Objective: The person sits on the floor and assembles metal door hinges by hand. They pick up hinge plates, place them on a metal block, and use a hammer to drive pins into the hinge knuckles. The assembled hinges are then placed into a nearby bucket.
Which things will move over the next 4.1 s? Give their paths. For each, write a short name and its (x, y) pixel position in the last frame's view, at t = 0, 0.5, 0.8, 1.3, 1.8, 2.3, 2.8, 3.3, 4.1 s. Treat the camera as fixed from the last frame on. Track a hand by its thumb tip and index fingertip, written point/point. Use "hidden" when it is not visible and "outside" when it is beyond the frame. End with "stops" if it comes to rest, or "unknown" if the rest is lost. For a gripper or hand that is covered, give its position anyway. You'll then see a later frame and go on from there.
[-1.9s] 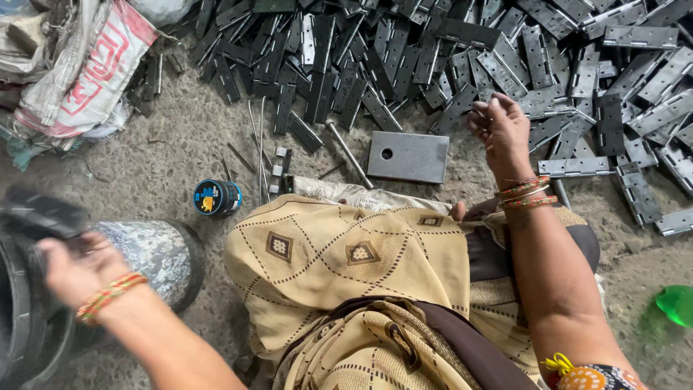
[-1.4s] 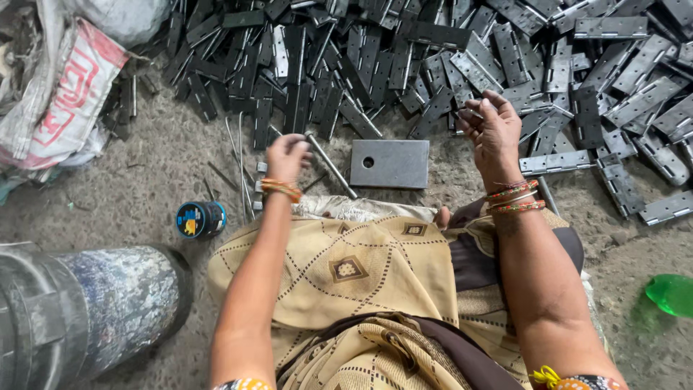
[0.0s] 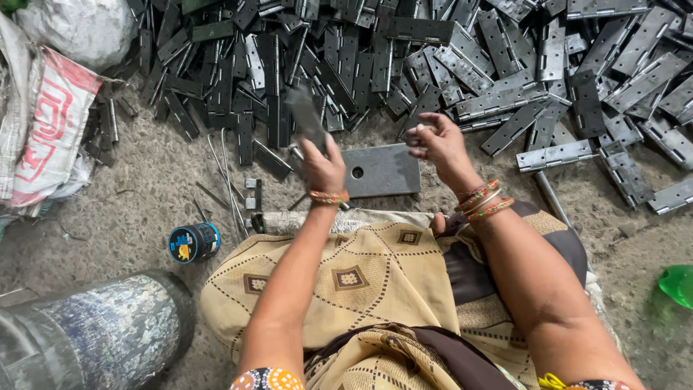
dark steel hinge: (307, 119) (391, 154) (388, 145) (374, 145) (387, 155) (393, 164) (400, 172) stops
dark steel hinge: (309, 116) (309, 116) (309, 116) (309, 116) (309, 116) (309, 116) (308, 116) (312, 99) (365, 151)
left hand: (328, 131)/(314, 128) (386, 181)/(374, 177) (376, 161)/(382, 162) (358, 155)/(358, 159) (373, 164)/(379, 167) (318, 137)/(311, 131) (316, 145)/(304, 135) (321, 120)/(320, 116) (368, 172)/(358, 168)
right hand: (420, 127)/(420, 118) (382, 154)/(389, 167) (381, 142)/(384, 144) (375, 147)/(371, 142) (390, 155)/(387, 150) (398, 162)/(394, 154) (406, 140)/(422, 126) (412, 130)/(415, 120) (376, 148)/(381, 151)

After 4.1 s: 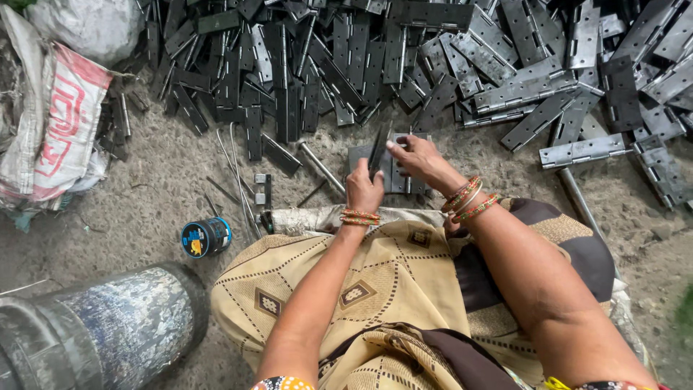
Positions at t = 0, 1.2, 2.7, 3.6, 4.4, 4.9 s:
dark steel hinge: (379, 149) (395, 151) (412, 171) stops
dark steel hinge: (281, 155) (281, 155) (272, 149) (305, 133) (403, 143) (399, 140)
left hand: (382, 171)/(372, 166) (374, 161)/(383, 160) (296, 163)/(272, 163) (323, 139)/(304, 129) (394, 160)/(399, 155) (384, 158)/(386, 153)
right hand: (391, 147)/(396, 149) (405, 154)/(431, 161) (423, 135)/(425, 116) (428, 140)/(425, 120) (405, 133)/(409, 126) (398, 138)/(398, 132)

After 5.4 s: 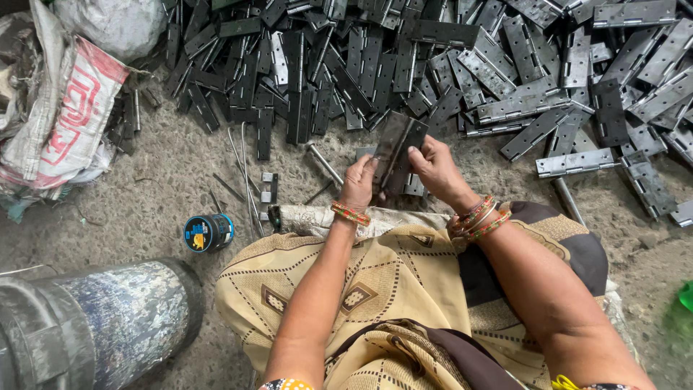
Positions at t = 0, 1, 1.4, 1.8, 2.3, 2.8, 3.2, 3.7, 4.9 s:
long steel bolt used as a hammer: (328, 169) (328, 169) (328, 169) (328, 169) (328, 169) (320, 164) (317, 168) (390, 153) (234, 130)
dark steel hinge: hidden (419, 159) (426, 151) (409, 153) (404, 146) (390, 148) (395, 151) (400, 151) (394, 151)
dark steel hinge: (413, 183) (415, 163) (421, 157) (405, 157) (400, 148) (389, 148) (397, 151) (404, 151) (398, 151)
dark steel hinge: (398, 153) (417, 160) (424, 153) (408, 154) (402, 147) (390, 148) (396, 151) (401, 151) (395, 151)
left hand: (379, 158)/(386, 162) (408, 164)/(392, 153) (410, 160)/(406, 146) (418, 160)/(404, 144) (383, 158)/(382, 131) (339, 172)/(320, 167) (324, 166)/(325, 171) (372, 177)/(369, 157) (294, 180)/(293, 144)
right hand: (409, 149)/(403, 149) (421, 140)/(431, 152) (409, 145)/(434, 156) (408, 144)/(420, 131) (391, 160)/(388, 139) (381, 160)/(378, 143) (387, 165)/(383, 146) stops

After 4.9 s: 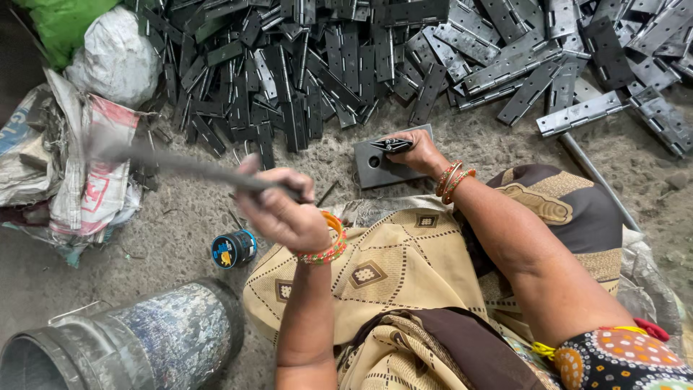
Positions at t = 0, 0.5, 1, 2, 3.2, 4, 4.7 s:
long steel bolt used as a hammer: (195, 169) (363, 141) (328, 158) (393, 157) (317, 169) (312, 160) (312, 160)
dark steel hinge: (392, 145) (392, 144) (389, 148) (387, 145) (400, 140) (251, 277) (100, 338)
dark steel hinge: (392, 145) (392, 144) (389, 148) (387, 145) (400, 140) (251, 277) (100, 338)
dark steel hinge: (392, 145) (392, 144) (389, 148) (387, 145) (400, 140) (251, 277) (100, 338)
left hand: (269, 197)/(264, 166) (361, 176)/(358, 166) (343, 176)/(333, 155) (378, 184)/(375, 173) (348, 177)/(330, 171) (272, 291)/(267, 282) (90, 338)/(96, 349)
right hand: (390, 159)/(380, 144) (389, 161)/(379, 147) (387, 160)/(378, 146) (388, 157)/(379, 141) (398, 127)/(404, 128) (298, 274)/(265, 237) (399, 219)/(404, 205)

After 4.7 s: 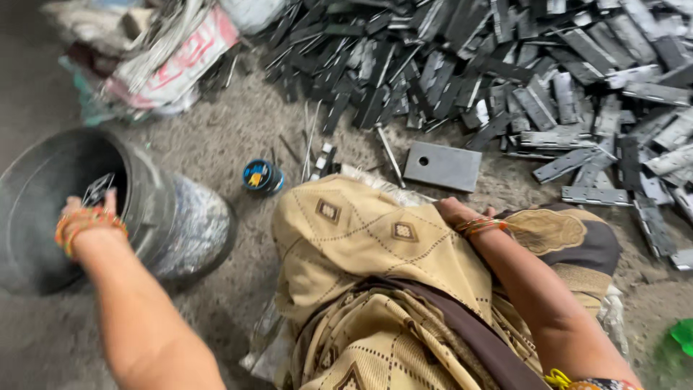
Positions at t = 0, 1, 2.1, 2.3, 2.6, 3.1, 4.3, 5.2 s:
dark steel hinge: (449, 74) (449, 74) (449, 74) (449, 74) (449, 74) (449, 74) (393, 98) (408, 130)
left hand: (92, 185)/(85, 201) (228, 138)/(229, 136) (397, 215)/(397, 205) (404, 213)/(404, 207) (422, 215)/(423, 217) (426, 219)/(427, 214) (400, 123)/(385, 117) (415, 159)/(416, 163)
right hand: (425, 225)/(430, 218) (430, 253)/(419, 240) (550, 256)/(561, 243) (560, 256)/(570, 244) (571, 257)/(581, 249) (586, 252)/(586, 254) (446, 170)/(445, 168) (443, 183)/(438, 182)

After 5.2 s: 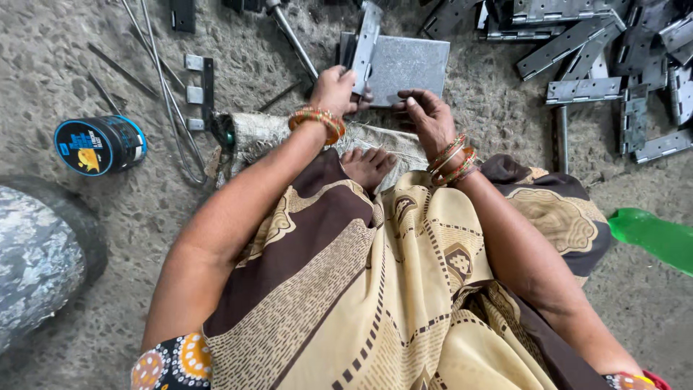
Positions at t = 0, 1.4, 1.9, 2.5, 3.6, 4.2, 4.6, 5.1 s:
long steel bolt used as a hammer: (296, 43) (295, 50) (293, 45) (631, 13) (375, 47) (274, 168) (397, 61) outside
dark steel hinge: (363, 49) (458, 70) (462, 64) (480, 61) (453, 61) (430, 66) (423, 71) (422, 78)
left hand: (366, 61)/(366, 63) (321, 66)/(311, 66) (297, 53)/(287, 48) (500, 18)/outside (350, 78)/(350, 71) (361, 97)/(363, 58) (361, 87)/(344, 90) (319, 35)/(315, 24)
right hand: (409, 99)/(400, 93) (442, 81)/(453, 72) (430, 87)/(460, 66) (440, 80)/(454, 66) (425, 90)/(448, 74) (419, 91)/(432, 81) (414, 95)/(432, 72) (424, 96)/(439, 92)

